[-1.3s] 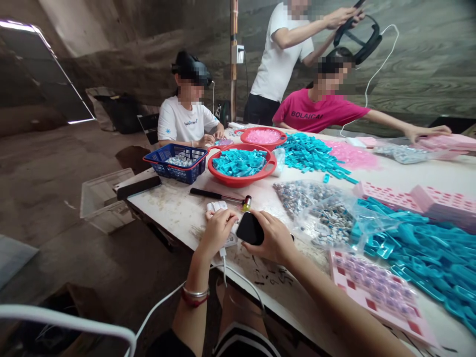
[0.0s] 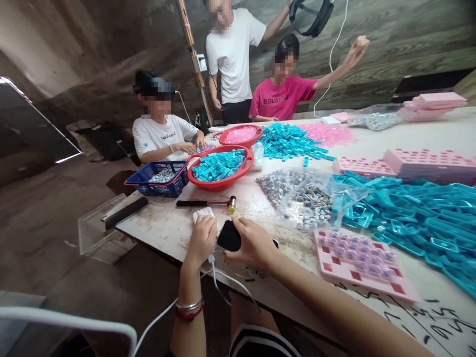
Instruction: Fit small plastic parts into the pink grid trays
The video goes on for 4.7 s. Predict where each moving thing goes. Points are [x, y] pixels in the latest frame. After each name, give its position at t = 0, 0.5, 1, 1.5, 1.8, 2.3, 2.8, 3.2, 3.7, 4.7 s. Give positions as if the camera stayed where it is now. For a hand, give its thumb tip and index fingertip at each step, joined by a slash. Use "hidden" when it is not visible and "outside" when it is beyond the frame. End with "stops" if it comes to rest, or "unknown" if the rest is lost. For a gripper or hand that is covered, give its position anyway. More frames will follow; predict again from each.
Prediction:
black smartphone: [232, 237] [230, 236] [241, 242] [242, 237] [245, 239] [250, 236] stops
left hand: [215, 222]/[218, 231] [216, 224]/[219, 232] [213, 223]/[218, 230] [216, 222]/[219, 227] [217, 224]/[221, 221] [326, 203]/[324, 208] [302, 208]/[304, 205] [311, 204]/[311, 198] [306, 211]/[310, 215] [291, 212]/[300, 207]
right hand: [228, 251]/[229, 222] [222, 255]/[229, 231] [250, 263]/[248, 229] [250, 254]/[252, 226] [249, 257]/[251, 223] outside outside outside outside outside

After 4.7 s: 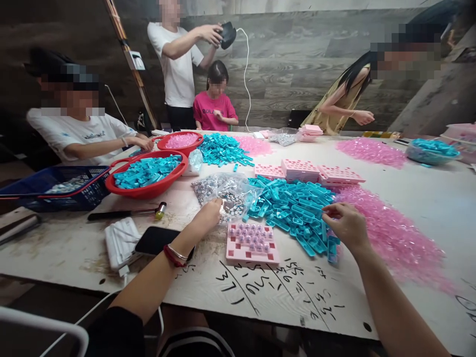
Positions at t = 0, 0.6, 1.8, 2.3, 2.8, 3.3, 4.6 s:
left hand: [216, 213]/[223, 208] [220, 213]/[227, 215] [230, 254]/[234, 255] [238, 251]/[238, 251] [240, 252]/[239, 254] [240, 250]/[241, 254] [232, 250]/[231, 249]
right hand: [325, 213]/[323, 212] [323, 211]/[323, 203] [250, 248]/[245, 241] [250, 245]/[244, 244] [249, 247]/[248, 250] [249, 246]/[248, 250] [238, 249]/[234, 251]

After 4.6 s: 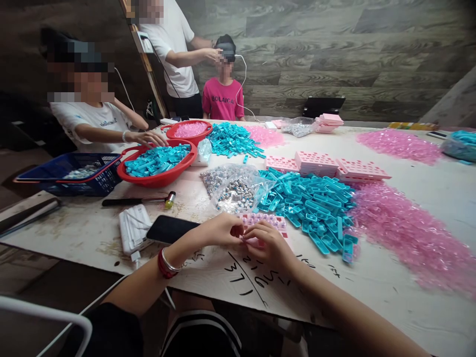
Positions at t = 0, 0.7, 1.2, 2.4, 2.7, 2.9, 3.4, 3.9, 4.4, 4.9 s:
small blue plastic keycap: hidden hidden hidden hidden hidden [350, 215] [270, 213] [264, 223] [274, 232] [273, 232]
left hand: [241, 243]/[240, 241] [243, 241]/[238, 245] [241, 240]/[238, 245] [242, 203]/[247, 204] [236, 203]/[244, 202] [243, 200]/[248, 200] [254, 218]/[259, 217] [254, 215]/[258, 213] [248, 223]/[256, 222] [250, 223]/[256, 226]
right hand: [247, 242]/[244, 243] [243, 241]/[245, 247] [241, 241]/[243, 246] [372, 228]/[358, 223] [346, 222]/[338, 213] [347, 217]/[343, 211] [279, 218]/[273, 211] [269, 229]/[260, 224] [279, 237]/[270, 232] [278, 237]/[270, 232]

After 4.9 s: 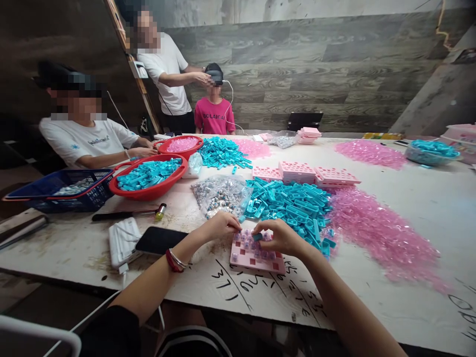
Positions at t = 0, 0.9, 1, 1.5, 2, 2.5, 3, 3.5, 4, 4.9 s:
small blue plastic keycap: [257, 237] [256, 236] [255, 233] [246, 231] [244, 234] stops
left hand: [237, 230]/[243, 233] [236, 228]/[243, 229] [234, 229]/[243, 231] [239, 234]/[245, 232] [241, 235]/[245, 234] [242, 237]/[244, 239] [242, 237]/[245, 239] [239, 236]/[245, 243] [238, 233]/[245, 235] [243, 233]/[243, 238]
right hand: [262, 242]/[254, 238] [261, 241]/[253, 237] [258, 237]/[251, 230] [249, 235]/[248, 233] [252, 237]/[246, 236] [246, 237]/[248, 247] [246, 236]/[250, 248] [244, 236]/[249, 248] [243, 233]/[245, 241] [244, 233]/[243, 239]

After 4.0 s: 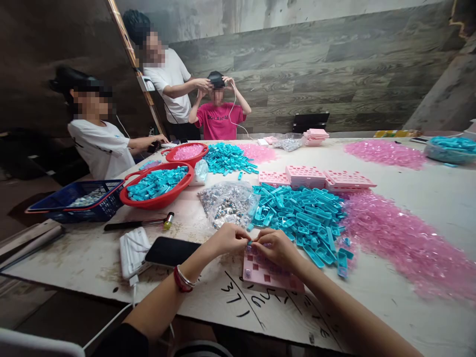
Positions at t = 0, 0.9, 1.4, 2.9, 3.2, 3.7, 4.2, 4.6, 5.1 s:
pink grid tray with purple switches: [271, 268] [271, 268] [271, 268] [271, 268] [271, 268] [271, 268] [271, 268] [258, 280] [252, 278]
small blue plastic keycap: hidden hidden hidden hidden hidden [271, 233] [275, 242] stops
small blue plastic keycap: hidden hidden hidden hidden hidden hidden [297, 252] [281, 256] [277, 247]
left hand: [247, 242]/[254, 244] [252, 242]/[252, 247] [253, 245]/[254, 247] [231, 231]/[237, 230] [228, 229]/[236, 230] [236, 220]/[243, 223] [255, 232]/[263, 228] [266, 254]/[270, 247] [263, 252]/[272, 250]
right hand: [252, 242]/[254, 251] [253, 243]/[252, 249] [251, 244]/[253, 254] [263, 234]/[247, 231] [267, 233]/[254, 232] [272, 235]/[262, 234] [303, 254]/[293, 251] [289, 261]/[276, 258] [284, 251]/[274, 247]

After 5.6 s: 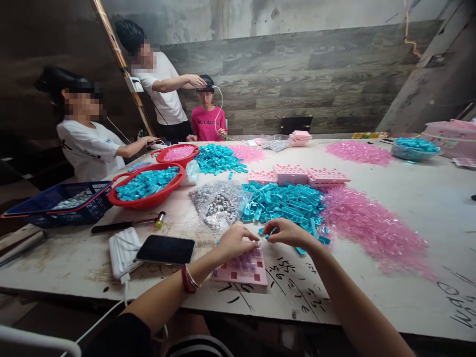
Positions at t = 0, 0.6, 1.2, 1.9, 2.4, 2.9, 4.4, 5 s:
small blue plastic keycap: [267, 237] [256, 230] [252, 227] [253, 243] [255, 243] hidden hidden hidden
left hand: [257, 244]/[260, 242] [255, 234]/[256, 229] [256, 229]/[255, 226] [249, 244]/[254, 244] [248, 245]/[254, 245] [248, 245]/[253, 247] [247, 237]/[249, 239] [249, 236]/[250, 240]
right hand: [272, 239]/[264, 237] [265, 238]/[258, 240] [253, 225]/[250, 230] [256, 245]/[254, 248] [259, 246]/[258, 247] [255, 246]/[256, 247] [259, 226]/[253, 222] [264, 219]/[261, 219]

